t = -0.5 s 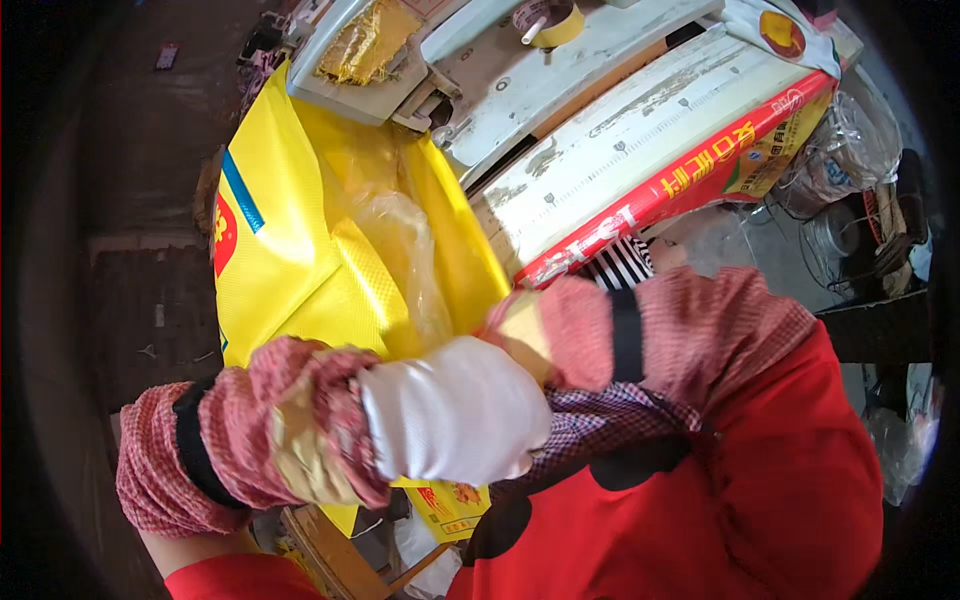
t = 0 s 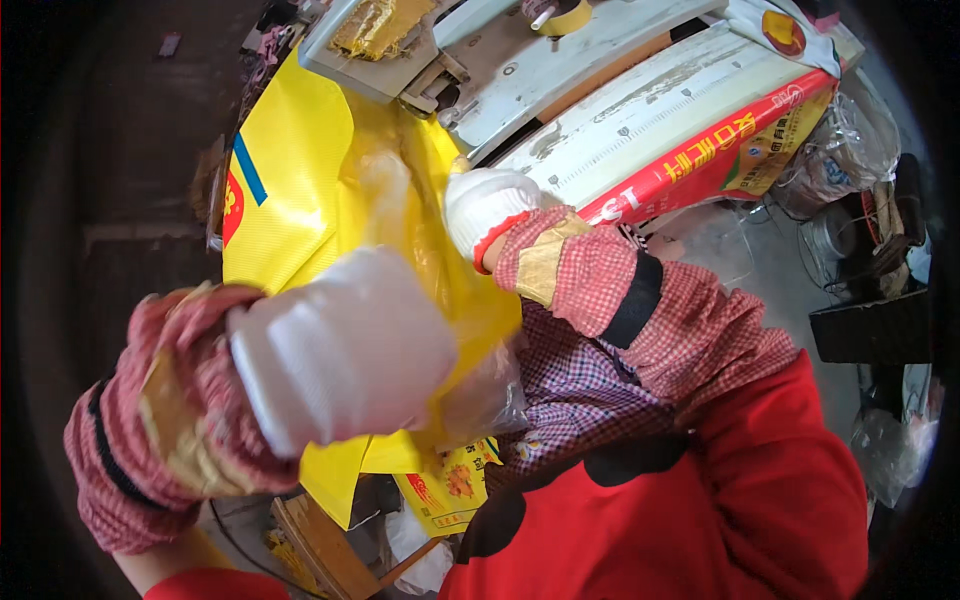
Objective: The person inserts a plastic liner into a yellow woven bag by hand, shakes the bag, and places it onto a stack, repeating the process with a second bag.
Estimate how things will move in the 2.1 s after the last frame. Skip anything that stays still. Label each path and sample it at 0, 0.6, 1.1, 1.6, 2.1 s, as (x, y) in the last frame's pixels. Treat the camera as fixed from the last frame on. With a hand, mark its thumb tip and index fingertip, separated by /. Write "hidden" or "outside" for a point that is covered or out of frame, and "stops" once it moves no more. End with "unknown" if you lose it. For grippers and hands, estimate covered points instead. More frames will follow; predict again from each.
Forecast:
yellow woven bag: (322, 210) (355, 236) (311, 212) (340, 212) (360, 194)
clear plastic liner: (390, 195) (385, 160) (395, 169) (406, 178) (417, 189)
left hand: (419, 412)/(402, 386) (330, 230)/(296, 196) (547, 396)/(539, 382) (533, 434)/(528, 415) (458, 256)/(455, 248)
right hand: (465, 201)/(476, 193) (439, 220)/(449, 212) (441, 201)/(443, 205) (449, 225)/(456, 219) (504, 217)/(504, 182)

